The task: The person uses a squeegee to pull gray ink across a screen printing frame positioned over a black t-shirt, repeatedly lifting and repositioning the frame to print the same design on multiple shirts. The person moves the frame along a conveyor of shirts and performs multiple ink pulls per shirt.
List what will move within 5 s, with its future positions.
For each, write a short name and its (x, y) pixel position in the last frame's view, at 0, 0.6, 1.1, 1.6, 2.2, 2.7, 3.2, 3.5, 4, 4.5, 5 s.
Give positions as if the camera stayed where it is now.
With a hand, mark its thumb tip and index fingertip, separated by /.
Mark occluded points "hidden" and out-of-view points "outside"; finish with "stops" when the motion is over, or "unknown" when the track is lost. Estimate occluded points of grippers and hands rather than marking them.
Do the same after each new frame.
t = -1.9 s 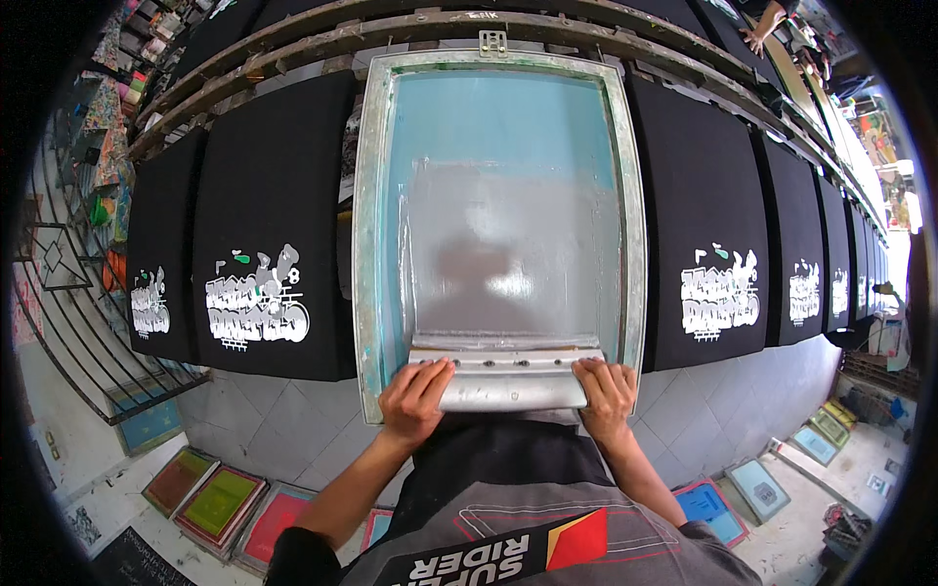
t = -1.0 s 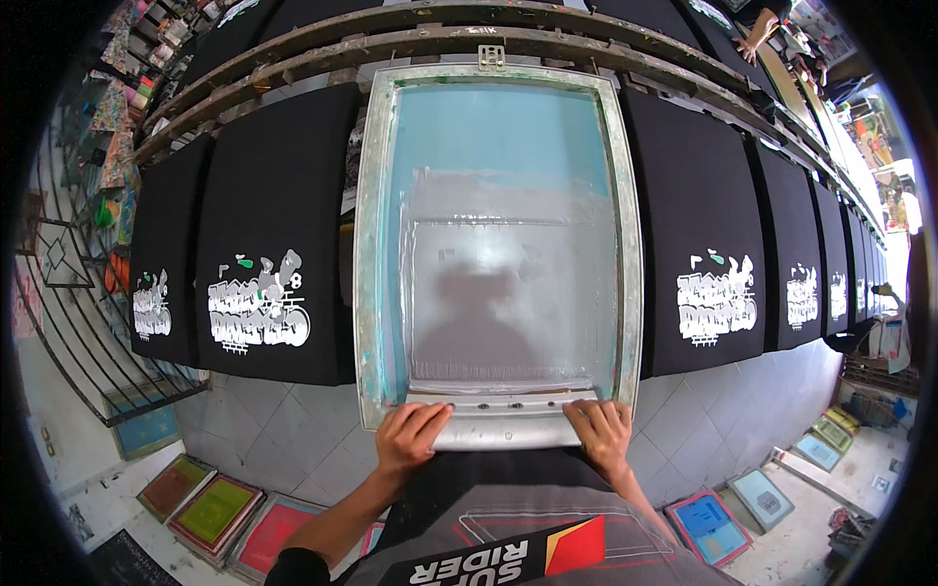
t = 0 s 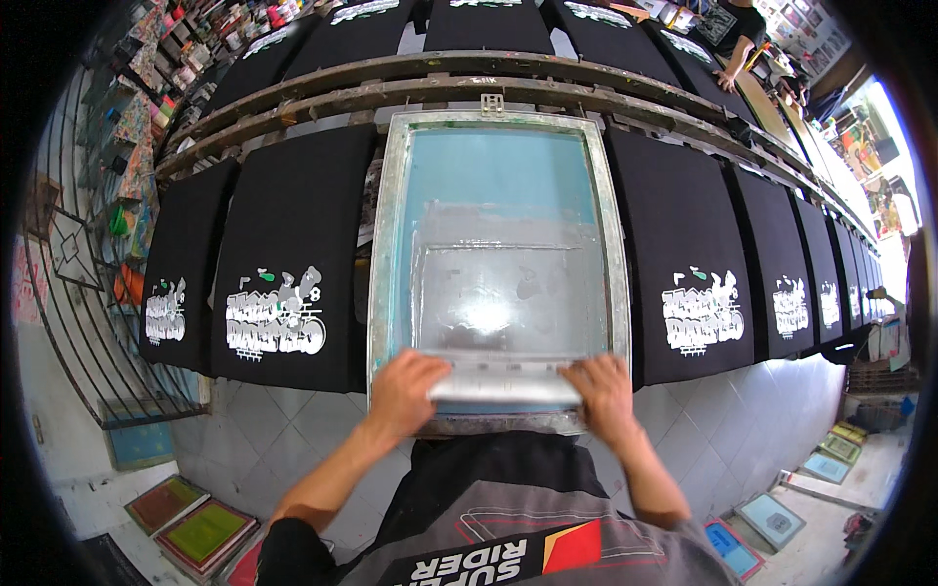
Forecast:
aluminum screen printing frame with blue mesh: (500, 264) (501, 270) (498, 268) (575, 282) (666, 280) (665, 269) (660, 267) (663, 268) (680, 271) stops
squeegee with aluminum handle: (504, 381) (501, 417) (500, 413) (587, 444) (692, 403) (701, 386) (692, 388) (712, 387) (714, 368) (717, 354) (687, 231)
left hand: (431, 391)/(449, 370) (370, 387)/(364, 396) (360, 340)/(369, 361) (462, 386)/(456, 395) (614, 369)/(595, 376) (628, 351)/(607, 357) (616, 348)/(600, 358) (625, 361)/(605, 357) (695, 382)/(696, 358) (674, 363)/(684, 346) (665, 242)/(653, 231)
right hand: (575, 397)/(563, 369) (605, 386)/(639, 363) (640, 327)/(631, 333) (701, 371)/(692, 371) (770, 338)/(756, 347) (767, 321)/(756, 330) (754, 330)/(752, 322) (737, 399)/(739, 369) (741, 371)/(741, 357) (747, 351)/(746, 341) (717, 232)/(713, 222)

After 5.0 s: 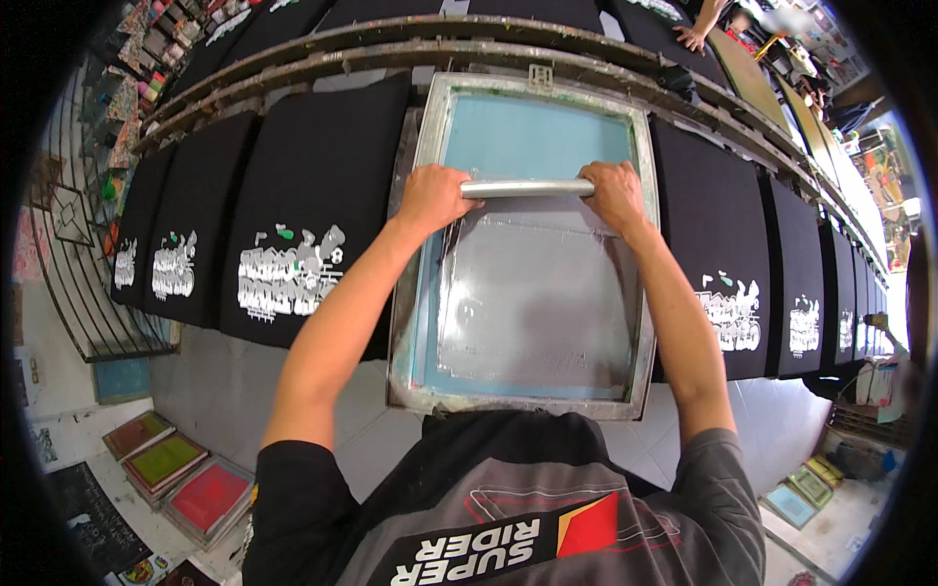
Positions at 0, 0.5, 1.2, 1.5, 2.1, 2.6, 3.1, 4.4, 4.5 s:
squeegee with aluminum handle: (528, 190) (541, 316) (563, 199) (574, 265) (530, 255) (545, 213) (526, 378) (525, 385) (523, 401)
left hand: (479, 204)/(464, 191) (526, 389)/(505, 366) (505, 195)/(508, 181) (531, 212)/(548, 215) (468, 227)/(485, 215) (495, 215)/(490, 197) (455, 374)/(475, 356) (453, 368)/(470, 352) (451, 394)/(469, 376)
right hand: (590, 195)/(583, 181) (577, 246)/(564, 250) (614, 224)/(618, 203) (615, 321)/(618, 310) (593, 291)/(594, 276) (608, 235)/(605, 219) (594, 386)/(590, 369) (600, 377)/(593, 360) (594, 399)/(587, 382)

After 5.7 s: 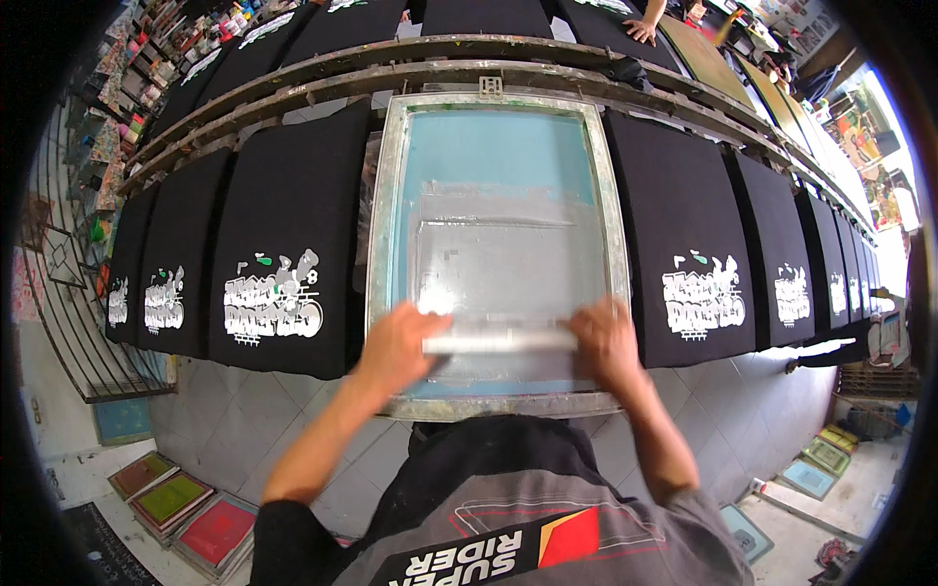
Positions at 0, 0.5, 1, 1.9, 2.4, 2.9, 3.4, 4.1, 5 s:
aluminum screen printing frame with blue mesh: (498, 246) (498, 246) (498, 253) (666, 292) (703, 309) (683, 268) (682, 254) stops
squeegee with aluminum handle: (500, 338) (500, 398) (505, 396) (650, 433) (696, 431) (698, 389) (699, 373) stops
left hand: (437, 346)/(447, 323) (436, 408)/(406, 368) (360, 362)/(360, 400) (575, 376)/(549, 378) (641, 386)/(613, 390) (627, 355)/(601, 361) (624, 341)/(599, 350) (623, 338)/(602, 344) (609, 348)/(588, 347)
right hand: (578, 339)/(563, 317) (571, 420)/(580, 379) (631, 340)/(636, 336) (754, 387)/(736, 397) (777, 383)/(761, 391) (772, 328)/(758, 338) (767, 311)/(755, 322) (763, 314)/(751, 319) (721, 384)/(720, 367)

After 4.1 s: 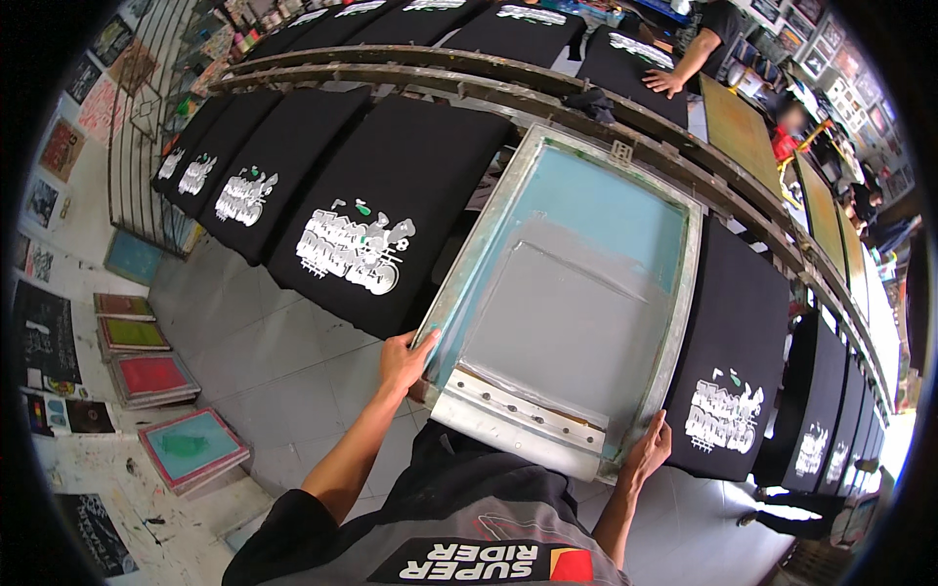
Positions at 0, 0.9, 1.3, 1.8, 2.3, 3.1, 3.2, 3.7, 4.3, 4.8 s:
squeegee with aluminum handle: (519, 423) (514, 413) (522, 400) (541, 402) (572, 332) (539, 407) (539, 406) (542, 386) (597, 269) (534, 403)
left hand: (440, 331)/(430, 333) (419, 331)/(409, 324) (494, 399)/(495, 361) (479, 384)/(495, 372) (505, 304)/(523, 294) (476, 379)/(500, 367) (477, 381)/(500, 368) (483, 361)/(503, 354) (544, 246)/(550, 236) (479, 385)/(495, 370)
right hand: (661, 412)/(652, 415) (545, 454)/(548, 432) (566, 428)/(567, 404) (596, 431)/(596, 419) (625, 363)/(629, 344) (592, 434)/(595, 416) (591, 437)/(595, 417) (596, 418)/(597, 396) (642, 298)/(642, 284) (588, 436)/(590, 418)

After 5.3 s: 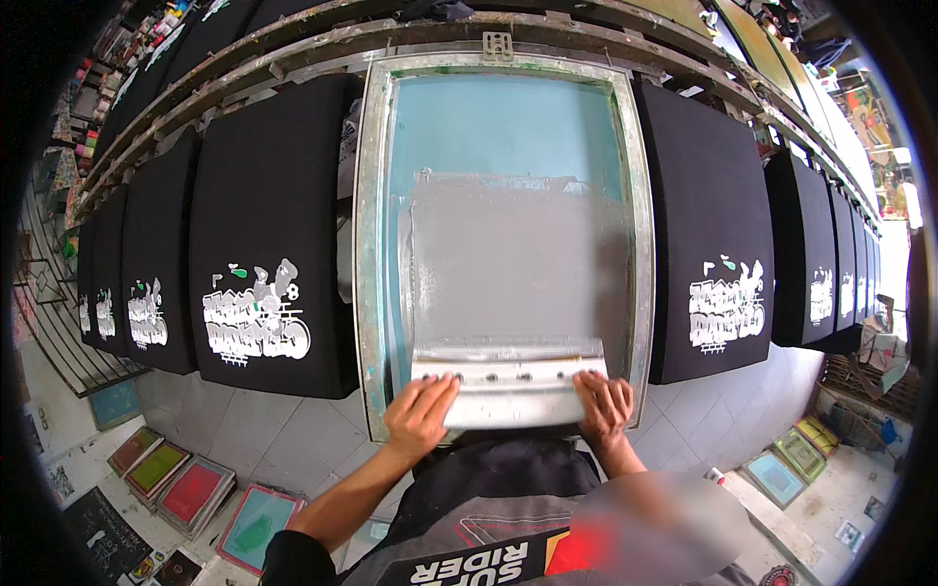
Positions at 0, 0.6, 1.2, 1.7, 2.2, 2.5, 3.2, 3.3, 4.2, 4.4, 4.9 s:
aluminum screen printing frame with blue mesh: (503, 231) (503, 231) (503, 231) (503, 231) (503, 231) (503, 231) (505, 248) (505, 251) (709, 346) (729, 373) (741, 365)
squeegee with aluminum handle: (510, 394) (533, 215) (512, 406) (526, 231) (514, 401) (511, 421) (515, 398) (516, 400) (649, 460) (666, 472) (681, 463)
left hand: (446, 392)/(453, 378) (448, 247)/(434, 225) (450, 412)/(458, 394) (442, 246)/(445, 226) (435, 408)/(454, 388) (477, 457)/(465, 413) (378, 384)/(384, 396) (377, 380)/(381, 392) (610, 420)/(579, 407) (647, 429)/(616, 425) (662, 427)/(629, 428)
right hand: (584, 394)/(577, 375) (599, 241)/(599, 211) (585, 407)/(580, 388) (593, 247)/(591, 223) (590, 403)/(581, 386) (574, 436)/(569, 405) (662, 349)/(652, 351) (668, 345)/(653, 348) (758, 437)/(739, 433) (756, 456)/(737, 452) (764, 434)/(749, 432)

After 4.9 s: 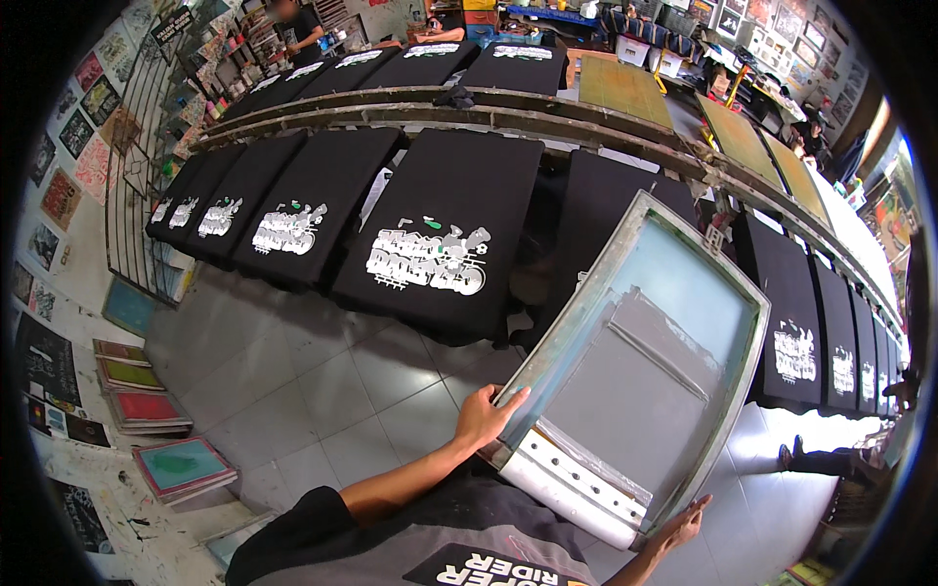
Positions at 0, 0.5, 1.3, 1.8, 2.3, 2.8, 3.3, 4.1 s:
aluminum screen printing frame with blue mesh: (642, 362) (640, 296) (620, 271) (623, 277) stops
squeegee with aluminum handle: (575, 488) (613, 421) (611, 385) (618, 384) (614, 383) (619, 370) (631, 352) (642, 286)
left hand: (529, 391)/(507, 404) (539, 340)/(521, 359) (526, 313)/(514, 331) (534, 314)/(525, 332) (532, 316)/(518, 319) (566, 343)/(551, 327) (577, 353)/(588, 332) (585, 278)/(598, 266)
right hand: (707, 495)/(691, 501) (744, 398)/(726, 408) (729, 346)/(714, 368) (726, 352)/(714, 363) (705, 353)/(718, 347) (669, 409)/(665, 377) (680, 373)/(680, 354) (683, 306)/(684, 287)

